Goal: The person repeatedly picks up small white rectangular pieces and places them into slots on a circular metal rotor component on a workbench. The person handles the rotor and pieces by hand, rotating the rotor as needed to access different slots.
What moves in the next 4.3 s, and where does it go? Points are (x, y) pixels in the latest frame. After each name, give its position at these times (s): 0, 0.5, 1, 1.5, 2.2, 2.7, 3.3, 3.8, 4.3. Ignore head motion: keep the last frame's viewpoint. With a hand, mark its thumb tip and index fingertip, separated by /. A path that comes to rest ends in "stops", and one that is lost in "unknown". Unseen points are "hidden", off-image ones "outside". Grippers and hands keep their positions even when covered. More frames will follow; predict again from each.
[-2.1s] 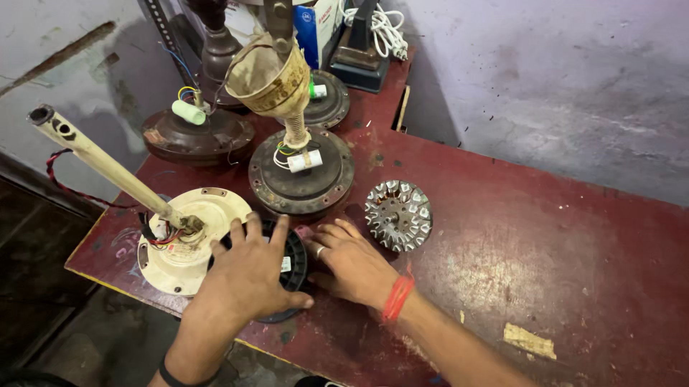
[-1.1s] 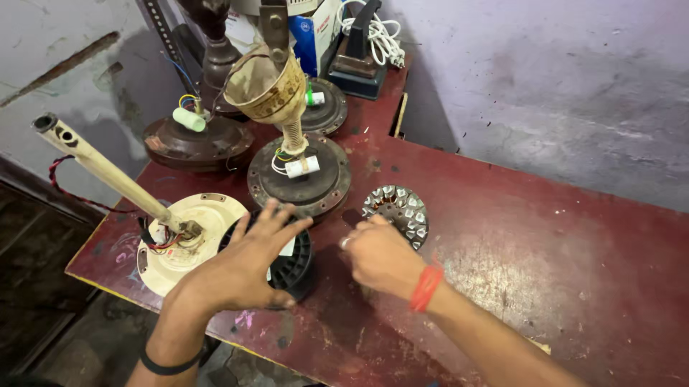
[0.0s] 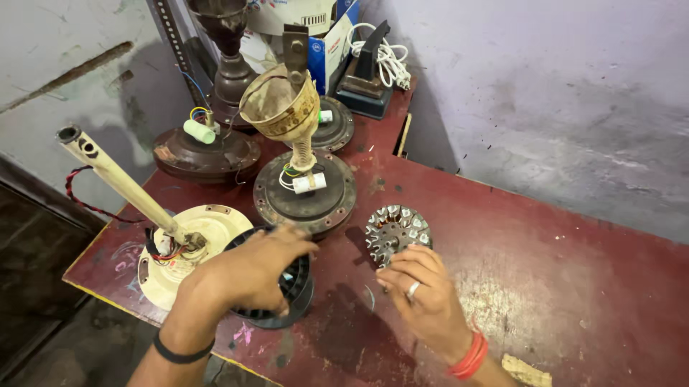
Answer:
left hand: (283, 317)/(317, 242) (393, 228)/(411, 213) (384, 208)/(405, 194) (381, 218)/(409, 196) (394, 225)/(408, 218) (386, 226)/(402, 223) (394, 226)/(405, 224) (399, 212)/(399, 212) (398, 208)/(394, 212)
right hand: (384, 281)/(381, 274) (357, 277)/(353, 269) (434, 233)/(424, 205) (419, 220)/(419, 209) (410, 227)/(410, 217) (427, 215)/(431, 205) (430, 208)/(431, 204) (430, 206)/(426, 208) (431, 215)/(422, 209)

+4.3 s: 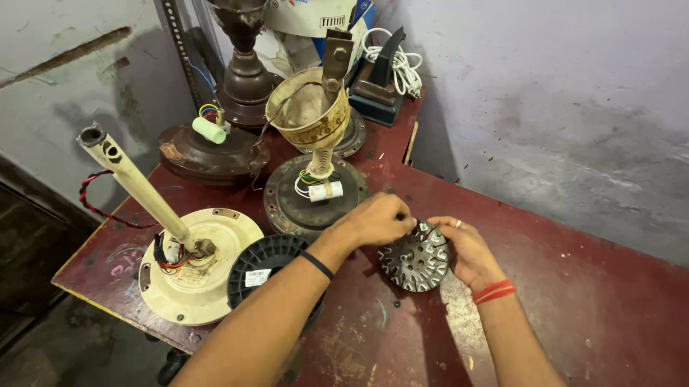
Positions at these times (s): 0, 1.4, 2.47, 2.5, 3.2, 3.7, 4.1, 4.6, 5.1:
left hand: (412, 223)/(406, 225) (405, 254)/(393, 261) (413, 244)/(412, 233) (413, 243)/(414, 232) (412, 244)/(418, 237) (413, 238)/(414, 234) (406, 247)/(399, 241) (399, 252)/(399, 246) (408, 252)/(401, 245)
right hand: (438, 228)/(430, 222) (418, 244)/(424, 230) (421, 249)/(426, 231) (421, 250)/(426, 230) (421, 251)/(429, 235) (422, 252)/(428, 236) (421, 245)/(425, 241) (420, 237)/(426, 233) (420, 245)/(423, 247)

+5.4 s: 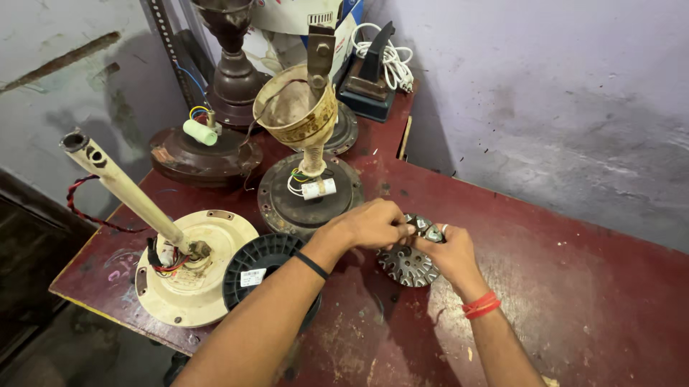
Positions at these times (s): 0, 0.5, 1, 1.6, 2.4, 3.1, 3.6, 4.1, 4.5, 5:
black plastic wire spool: (270, 279) (270, 279) (270, 279) (270, 279) (270, 279) (270, 279) (270, 279) (270, 279) (265, 282) (282, 271)
round slotted metal rotor: (410, 252) (412, 251) (412, 250) (409, 248) (405, 249) (410, 253) (408, 245) (399, 244) (399, 242) (404, 245)
left hand: (412, 230)/(397, 242) (403, 242)/(391, 250) (392, 266)/(384, 273) (409, 233)/(391, 232) (408, 237)/(380, 231) (402, 251)/(380, 237) (380, 270)/(372, 255) (357, 267)/(359, 270) (368, 253)/(366, 263) (401, 210)/(404, 210)
right hand: (412, 239)/(417, 241) (419, 238)/(423, 239) (417, 240)/(434, 246) (417, 245)/(419, 227) (409, 248)/(413, 231) (409, 257)/(420, 234) (418, 250)/(437, 225) (400, 265)/(388, 240) (395, 263)/(395, 252) (404, 246)/(405, 236)

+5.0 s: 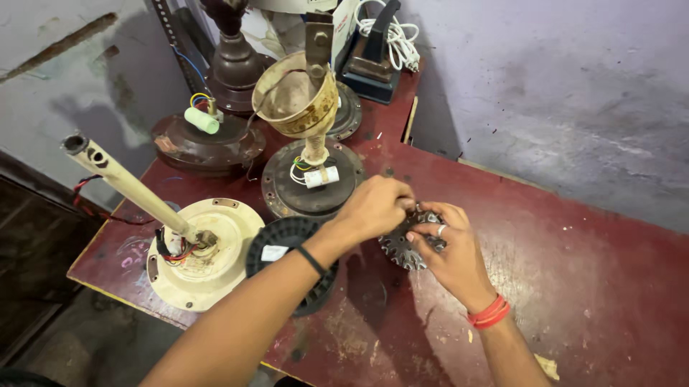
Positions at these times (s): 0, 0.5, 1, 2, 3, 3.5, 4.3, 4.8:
black plastic wire spool: (291, 263) (295, 260) (297, 265) (316, 278) (281, 269) stops
left hand: (409, 202)/(412, 201) (415, 201)/(407, 201) (362, 275)/(329, 201) (323, 324)/(335, 222) (402, 210)/(410, 191) (417, 220)/(418, 212) (402, 232)/(407, 225) (404, 200)/(403, 193)
right hand: (411, 238)/(413, 228) (424, 228)/(433, 209) (423, 227)/(429, 209) (423, 231)/(421, 207) (430, 221)/(428, 213) (431, 219)/(431, 207) (435, 203)/(434, 197) (440, 206)/(433, 201)

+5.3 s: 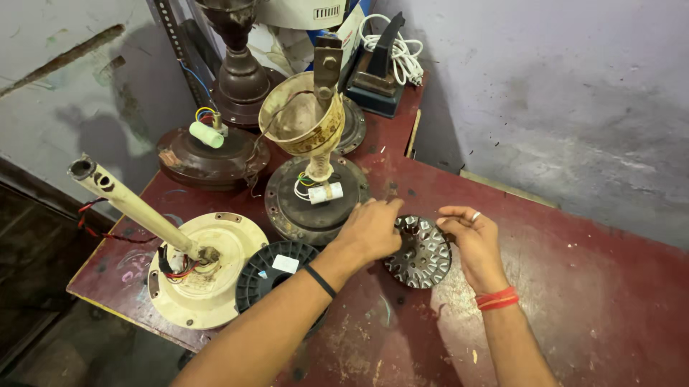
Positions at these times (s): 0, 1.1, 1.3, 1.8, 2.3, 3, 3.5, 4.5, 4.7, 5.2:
left hand: (390, 229)/(395, 203) (415, 218)/(407, 223) (415, 217)/(403, 225) (408, 220)/(397, 227) (408, 232)/(390, 243) (406, 254)/(383, 266) (402, 257)/(382, 268) (394, 282)/(373, 290) (391, 284)/(372, 295) (393, 285)/(382, 290)
right hand: (444, 223)/(441, 212) (444, 223)/(439, 217) (443, 224)/(437, 219) (442, 225)/(432, 219) (441, 229)/(429, 221) (448, 227)/(450, 211) (419, 238)/(427, 225) (421, 243)/(426, 225) (418, 240)/(436, 216) (418, 239)/(437, 214)

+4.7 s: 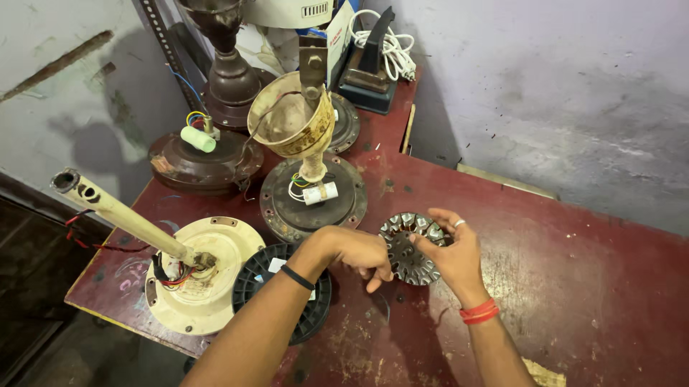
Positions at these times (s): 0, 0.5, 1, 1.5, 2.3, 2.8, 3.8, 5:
left hand: (387, 281)/(369, 292) (389, 282)/(378, 287) (406, 228)/(393, 246) (393, 248)/(391, 257) (389, 272)/(384, 281) (379, 217)/(379, 232) (413, 234)/(394, 235) (407, 231)/(396, 238)
right hand: (413, 236)/(430, 211) (413, 235)/(431, 209) (416, 235)/(437, 207) (412, 236)/(433, 207) (407, 256)/(405, 242) (411, 245)/(409, 238) (420, 239)/(426, 209) (428, 232)/(424, 225)

